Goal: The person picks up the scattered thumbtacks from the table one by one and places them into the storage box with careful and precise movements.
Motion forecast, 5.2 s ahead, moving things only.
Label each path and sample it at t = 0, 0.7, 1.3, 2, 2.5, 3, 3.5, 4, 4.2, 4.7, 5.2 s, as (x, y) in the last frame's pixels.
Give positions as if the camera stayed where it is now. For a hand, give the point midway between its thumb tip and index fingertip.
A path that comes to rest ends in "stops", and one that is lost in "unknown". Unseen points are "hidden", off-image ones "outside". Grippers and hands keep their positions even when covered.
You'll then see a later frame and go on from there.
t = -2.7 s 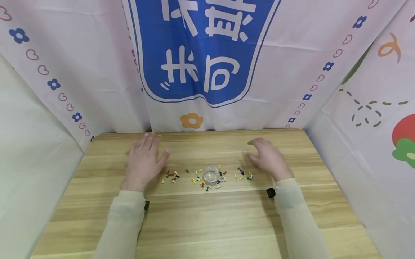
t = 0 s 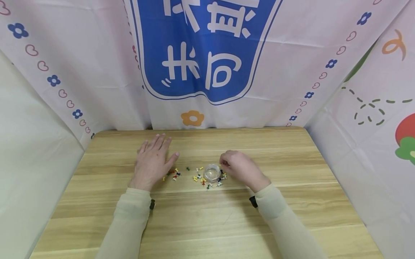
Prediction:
green thumbtack: hidden hidden hidden hidden (241, 166) (238, 164) (235, 163) (232, 162) (226, 163) (217, 171) hidden

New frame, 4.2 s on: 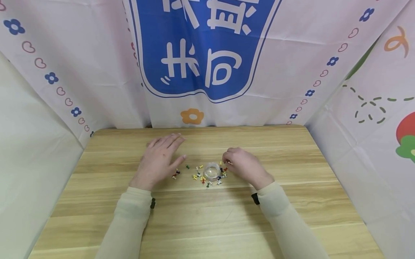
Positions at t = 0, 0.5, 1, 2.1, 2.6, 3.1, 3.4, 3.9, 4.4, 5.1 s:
green thumbtack: (226, 162) (216, 169) hidden (213, 175) stops
blue thumbtack: (243, 169) (243, 169) (243, 169) (243, 169) (243, 169) (244, 165) (245, 165) (244, 164) (243, 163) (231, 162)
left hand: (180, 147) (175, 146) (175, 146) (187, 152) (191, 153) (192, 154) unknown
right hand: (219, 164) (210, 170) (209, 171) (229, 160) (235, 161) (237, 166) (237, 168) (237, 167) (236, 166) (225, 163)

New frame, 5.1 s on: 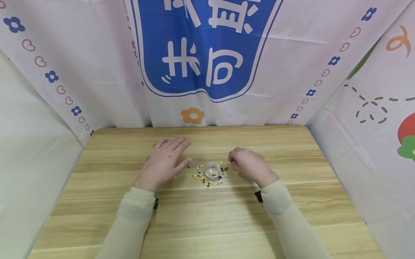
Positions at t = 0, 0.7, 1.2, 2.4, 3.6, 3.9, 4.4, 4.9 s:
blue thumbtack: (232, 161) (221, 165) (217, 168) hidden hidden hidden hidden hidden
left hand: (185, 151) (180, 149) (179, 149) (175, 156) (165, 168) (166, 168) (166, 167) (176, 162)
right hand: (226, 162) (215, 165) (211, 169) (218, 157) unknown

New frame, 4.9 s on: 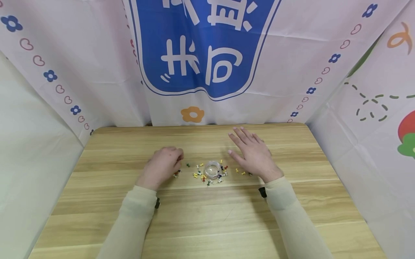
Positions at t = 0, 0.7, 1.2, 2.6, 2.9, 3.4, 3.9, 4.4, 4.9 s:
left hand: (176, 161) (196, 164) (206, 171) (196, 169) (188, 164) (178, 163) (168, 166) stops

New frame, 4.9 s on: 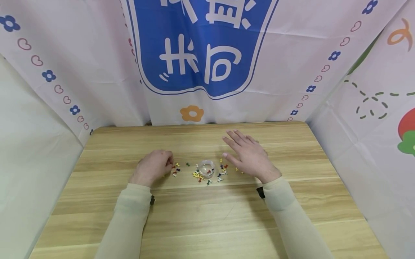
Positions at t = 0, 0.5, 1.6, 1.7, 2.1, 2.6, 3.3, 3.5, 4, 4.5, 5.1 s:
left hand: (166, 165) (171, 162) (195, 166) (197, 167) (202, 169) (199, 168) (188, 163) (183, 161) (174, 164) (169, 168) (169, 168)
right hand: (218, 146) (220, 144) (227, 140) (227, 140) (227, 140) (227, 140) (221, 144) unknown

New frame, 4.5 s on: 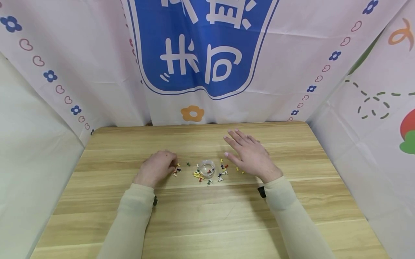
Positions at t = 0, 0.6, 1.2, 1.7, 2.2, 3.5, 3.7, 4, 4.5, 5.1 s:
left hand: (170, 168) (169, 168) (182, 165) (192, 165) (201, 169) (203, 167) (203, 167) (201, 164) (195, 159) (190, 157)

